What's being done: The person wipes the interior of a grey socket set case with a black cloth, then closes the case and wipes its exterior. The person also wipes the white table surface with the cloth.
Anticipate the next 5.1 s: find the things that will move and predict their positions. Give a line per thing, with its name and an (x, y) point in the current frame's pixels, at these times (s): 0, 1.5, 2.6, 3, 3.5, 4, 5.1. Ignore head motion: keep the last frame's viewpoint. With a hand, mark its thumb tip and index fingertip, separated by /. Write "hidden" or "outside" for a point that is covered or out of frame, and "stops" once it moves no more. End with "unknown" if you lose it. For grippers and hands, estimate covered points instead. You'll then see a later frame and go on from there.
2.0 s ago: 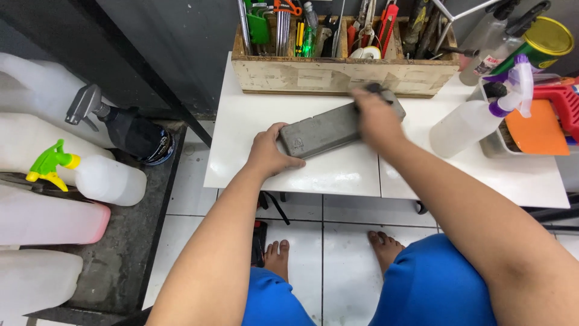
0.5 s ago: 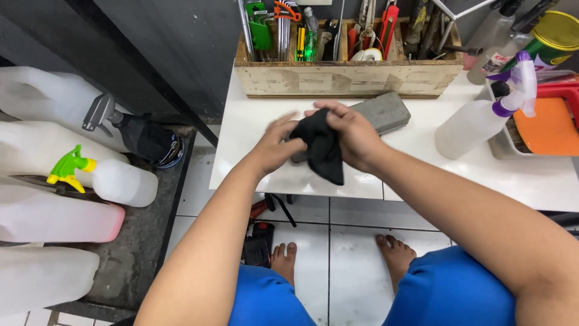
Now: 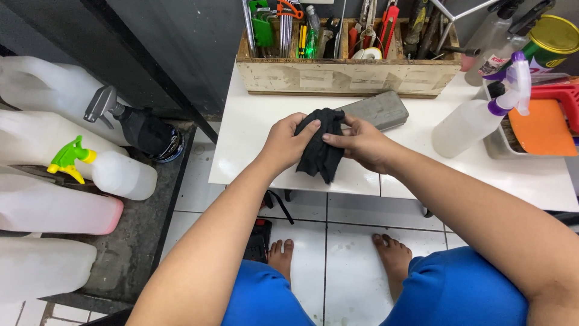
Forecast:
black cloth: (321, 144) (325, 131) (355, 116) (335, 141) (356, 133) (338, 144) (338, 118)
left hand: (316, 121)/(316, 130) (306, 161)/(288, 120) (296, 163)/(283, 125) (304, 148)/(312, 126) (344, 130)/(350, 124) (326, 117)/(320, 106) (323, 130)/(296, 89)
right hand: (323, 139)/(324, 122) (313, 135)/(322, 106) (346, 130)/(341, 112) (346, 110)/(325, 109) (369, 86)/(352, 98) (358, 120)/(330, 130) (361, 117)/(366, 98)

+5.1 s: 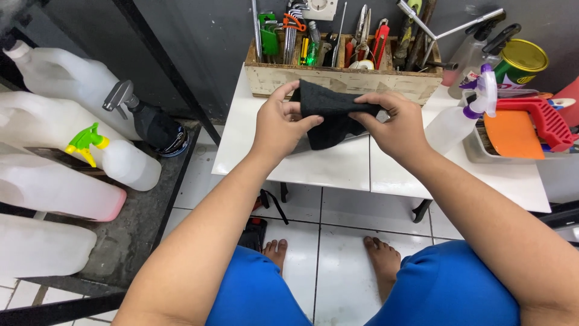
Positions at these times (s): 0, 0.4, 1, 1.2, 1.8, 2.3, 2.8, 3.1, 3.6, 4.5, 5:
grey socket set case: (348, 134) (348, 134) (348, 134) (348, 134) (348, 134) (348, 134) (348, 134) (326, 127) (324, 134) (334, 160) (348, 163)
black cloth: (332, 113) (338, 124) (341, 124) (338, 127) (329, 139) (315, 138) (292, 161) (263, 172) (277, 170) (271, 181) (277, 191)
left hand: (319, 121)/(296, 86) (321, 122)/(314, 94) (323, 116)/(325, 105) (326, 110)/(325, 105) (312, 147)/(304, 122) (293, 143)/(291, 106) (290, 151)/(289, 157) (276, 145)/(268, 155) (294, 141)/(273, 134) (285, 173)/(282, 144) (300, 187)/(294, 149)
right hand: (353, 114)/(357, 97) (357, 108)/(362, 99) (357, 111)/(369, 107) (362, 104)/(369, 97) (345, 123)/(340, 117) (336, 127)/(348, 133) (307, 149)/(299, 135) (328, 140)/(328, 110) (324, 156)/(327, 121) (339, 177)/(326, 151) (345, 185)/(340, 155)

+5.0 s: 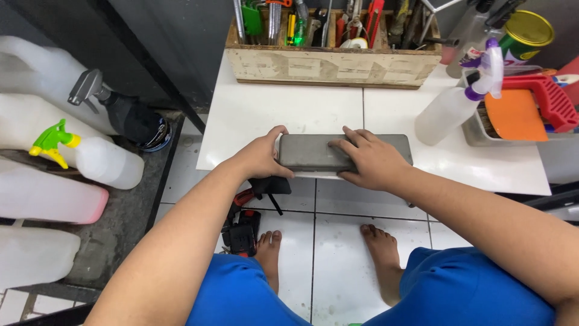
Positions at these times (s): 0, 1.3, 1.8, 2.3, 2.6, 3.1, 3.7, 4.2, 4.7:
grey socket set case: (344, 152) (488, 173) (489, 166) (499, 166) stops
black cloth: (270, 185) (415, 200) (426, 195) (411, 195) (407, 145) (339, 147) (399, 115) (236, 159) (376, 152)
left hand: (294, 180)/(286, 138) (456, 191)/(441, 154) (459, 189)/(447, 145) (423, 180)/(422, 160) (337, 145)/(336, 130) (226, 144)/(214, 133) (221, 161)/(201, 150) (214, 133)/(200, 143) (207, 128)/(196, 139)
right hand: (342, 175)/(335, 143) (516, 199)/(505, 166) (518, 190)/(510, 158) (405, 191)/(409, 166) (414, 153)/(409, 138) (326, 154)/(325, 139) (395, 122)/(397, 111) (231, 165)/(225, 156) (389, 145)/(398, 126)

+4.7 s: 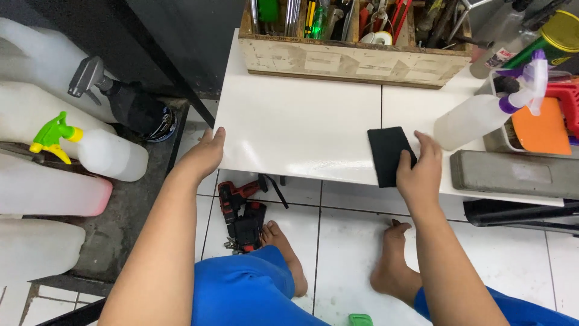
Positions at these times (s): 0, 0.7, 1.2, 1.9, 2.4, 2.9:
black cloth: (392, 156) (217, 152) (330, 98) (251, 161) (229, 160) (253, 176)
left hand: (219, 128)/(205, 135) (181, 113)/(190, 127) (170, 123)/(174, 135) (160, 119)/(159, 130) (191, 117)/(185, 127) (253, 164)/(250, 158)
right hand: (406, 149)/(417, 130) (217, 172)/(214, 148) (320, 111)/(333, 96) (254, 149)/(263, 150) (233, 182)/(225, 161) (267, 148)/(252, 157)

